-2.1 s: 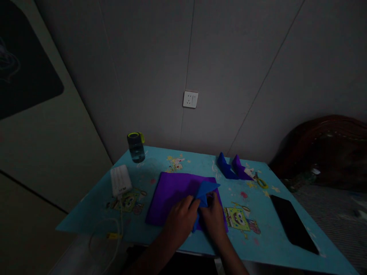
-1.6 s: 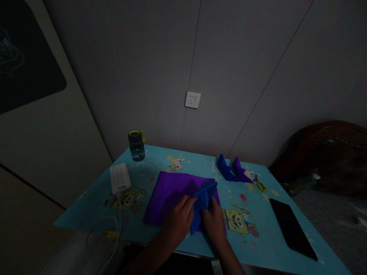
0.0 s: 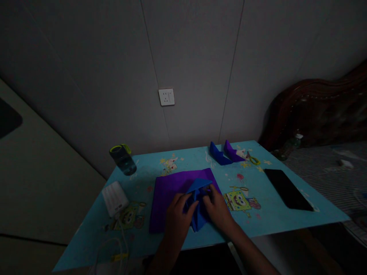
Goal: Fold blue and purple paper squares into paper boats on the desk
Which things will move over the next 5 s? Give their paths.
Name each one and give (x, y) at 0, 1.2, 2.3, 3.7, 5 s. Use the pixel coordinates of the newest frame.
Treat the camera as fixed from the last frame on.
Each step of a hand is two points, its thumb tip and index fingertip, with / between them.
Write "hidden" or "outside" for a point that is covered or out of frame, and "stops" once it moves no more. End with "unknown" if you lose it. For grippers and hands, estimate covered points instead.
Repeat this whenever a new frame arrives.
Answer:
light blue origami paper: (198, 200) (193, 205) (190, 218) (196, 212) (184, 198)
left hand: (196, 200)/(194, 194) (185, 199)/(186, 196) (163, 200)/(165, 191) (164, 201)/(162, 183) (155, 202)/(157, 195)
right hand: (204, 196)/(201, 191) (204, 206)/(200, 195) (210, 192)/(212, 196) (220, 178)/(221, 184) (221, 199)/(212, 190)

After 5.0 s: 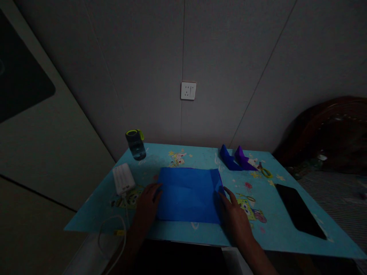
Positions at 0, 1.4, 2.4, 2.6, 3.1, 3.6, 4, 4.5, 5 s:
light blue origami paper: (189, 194) (189, 195) (193, 197) (193, 196) (199, 187) (176, 184) stops
dark blue origami paper: (229, 160) (229, 160) (229, 160) (229, 160) (229, 160) (229, 160) (228, 157) (215, 162) (197, 185)
left hand: (161, 190)/(163, 185) (176, 197)/(178, 186) (165, 188)/(167, 183) (164, 186)/(167, 181) (187, 186)/(189, 176) (196, 195)/(199, 182) (197, 196)/(199, 182) (200, 187)/(202, 173) (191, 186)/(193, 178)
right hand: (225, 203)/(218, 193) (201, 202)/(208, 189) (218, 185)/(217, 176) (219, 187)/(220, 174) (214, 185)/(211, 173) (206, 188)/(211, 176) (233, 166)/(235, 158) (221, 177)/(217, 171) (204, 193)/(200, 185)

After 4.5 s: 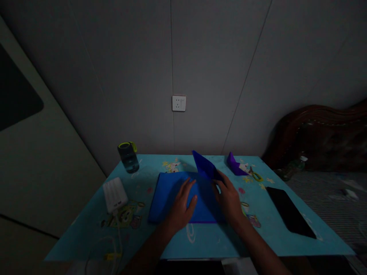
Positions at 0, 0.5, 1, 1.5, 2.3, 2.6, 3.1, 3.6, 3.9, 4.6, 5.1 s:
dark blue origami paper: (208, 170) (191, 194) (194, 198) (195, 200) (198, 201) (194, 195) (183, 191) (185, 197) (186, 198) (187, 197) (188, 196)
left hand: (195, 196)/(195, 182) (185, 196)/(187, 188) (187, 201)/(189, 195) (186, 203)/(190, 196) (184, 196)/(185, 189) (166, 188)/(167, 181) (153, 186)/(153, 180) (156, 190)/(155, 183) (157, 192)/(154, 184) (157, 204)/(158, 199) (178, 197)/(180, 188)
right hand: (214, 184)/(210, 179) (198, 202)/(194, 195) (198, 198)/(201, 195) (205, 200)/(203, 196) (216, 194)/(211, 194) (223, 191)/(219, 192) (220, 200)/(215, 190) (217, 207)/(218, 198) (217, 211)/(218, 205) (222, 211)/(222, 202) (221, 216)/(216, 209)

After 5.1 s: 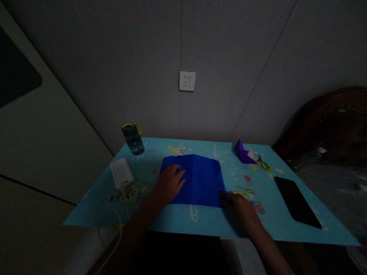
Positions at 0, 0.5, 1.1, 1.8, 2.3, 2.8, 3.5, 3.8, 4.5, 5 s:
dark blue origami paper: (193, 180) (194, 182) (193, 182) (193, 182) (195, 184) (200, 173) (194, 181) stops
left hand: (182, 181)/(184, 172) (190, 181)/(192, 172) (188, 177)/(186, 166) (170, 170)/(166, 159) (169, 171)/(168, 167) (169, 169)/(168, 165) (170, 175)/(168, 166) (190, 178)/(196, 171) (201, 188)/(200, 172) (199, 186)/(204, 175)
right hand: (224, 201)/(220, 194) (216, 172)/(217, 168) (201, 174)/(205, 163) (215, 171)/(220, 164) (218, 170)/(215, 169) (231, 173)/(230, 167) (218, 177)/(224, 172) (220, 176)/(221, 165) (212, 183)/(213, 171) (249, 163)/(251, 158)

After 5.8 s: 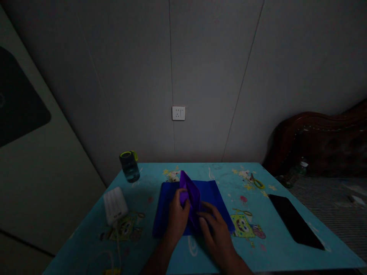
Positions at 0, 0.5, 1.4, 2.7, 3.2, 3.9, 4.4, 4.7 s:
purple origami paper: (191, 198) (191, 206) (195, 203) (198, 208) (189, 203) (191, 210) stops
left hand: (188, 198)/(188, 191) (189, 208)/(190, 203) (185, 196)/(187, 193) (161, 193)/(160, 184) (157, 190)/(153, 178) (164, 219)/(164, 203) (161, 217)/(163, 214) (175, 203)/(178, 197)
right hand: (201, 218)/(196, 211) (201, 212)/(197, 202) (207, 210)/(206, 197) (234, 194)/(229, 195) (229, 214)/(222, 205) (226, 215)/(227, 202) (223, 231)/(215, 222) (212, 212)/(216, 214)

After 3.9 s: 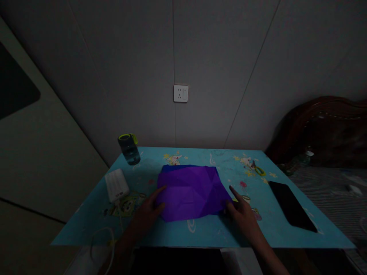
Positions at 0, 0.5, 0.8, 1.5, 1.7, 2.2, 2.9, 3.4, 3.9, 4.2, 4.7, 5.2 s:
light blue origami paper: hidden hidden hidden hidden (185, 212) (185, 212) (189, 217) (178, 185) (168, 155) hidden hidden hidden
dark blue origami paper: (172, 167) (172, 167) (172, 167) (172, 167) (172, 167) (172, 167) (192, 212) hidden hidden hidden hidden hidden
purple origami paper: (191, 193) (190, 190) (191, 191) (192, 190) (192, 189) (189, 189) (191, 189) (199, 172) (199, 179) (194, 182) (193, 186) (193, 186)
left hand: (164, 200)/(164, 186) (161, 198)/(163, 195) (176, 186)/(178, 181) (184, 188)/(186, 174) (182, 186)/(183, 174) (178, 182)/(177, 171) (167, 178)/(165, 175) (167, 172)/(163, 164) (172, 176)/(171, 177) (170, 174)/(168, 170) (173, 179)/(174, 168) (192, 194)/(197, 184)
right hand: (225, 200)/(227, 188) (221, 213)/(214, 204) (211, 196)/(215, 197) (216, 168)/(214, 166) (215, 168)/(213, 164) (201, 183)/(202, 172) (215, 177)/(213, 174) (229, 171)/(228, 165) (227, 175)/(225, 173) (218, 174)/(223, 169) (214, 178)/(221, 168) (206, 182)/(201, 176)

